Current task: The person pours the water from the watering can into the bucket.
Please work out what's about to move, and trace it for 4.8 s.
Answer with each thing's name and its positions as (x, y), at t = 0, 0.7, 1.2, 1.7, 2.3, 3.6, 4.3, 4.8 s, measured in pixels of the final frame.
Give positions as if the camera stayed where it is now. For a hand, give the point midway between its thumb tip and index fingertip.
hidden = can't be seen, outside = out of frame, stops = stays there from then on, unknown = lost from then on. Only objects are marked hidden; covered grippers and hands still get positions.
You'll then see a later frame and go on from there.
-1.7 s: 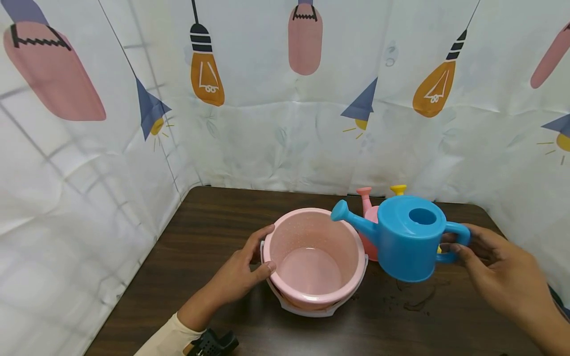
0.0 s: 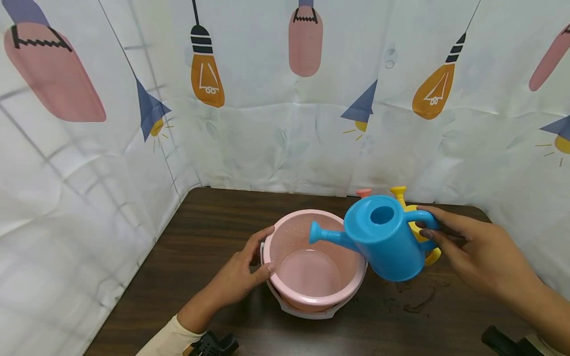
right hand: (422, 226) (411, 223) stops

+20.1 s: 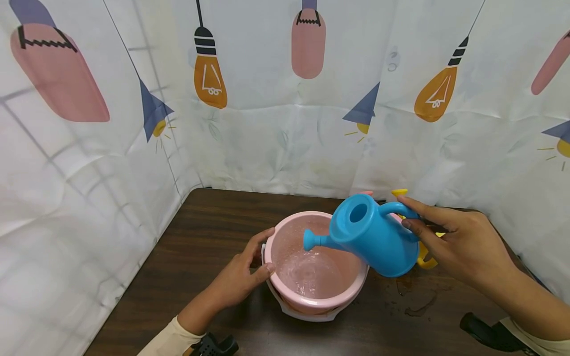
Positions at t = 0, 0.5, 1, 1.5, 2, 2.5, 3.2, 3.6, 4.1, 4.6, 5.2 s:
right hand: (401, 215) (399, 215) (398, 215) (395, 214) (394, 214) (391, 214) (388, 213) (387, 212) (385, 211) (383, 209) (381, 208)

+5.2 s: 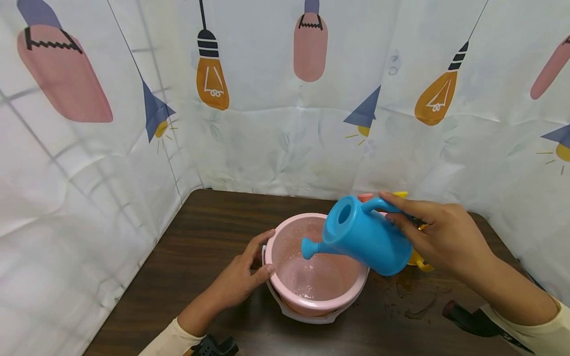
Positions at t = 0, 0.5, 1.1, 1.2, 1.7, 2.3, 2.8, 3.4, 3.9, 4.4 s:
blue plastic watering can: (367, 235) (365, 236) (362, 236) (361, 237) (360, 237) (358, 238) (355, 239) (352, 240) (350, 241) (348, 242)
right hand: (381, 210) (373, 210) (368, 210) (366, 210) (362, 210) (358, 210) (353, 210) (345, 210) (338, 211) (334, 212)

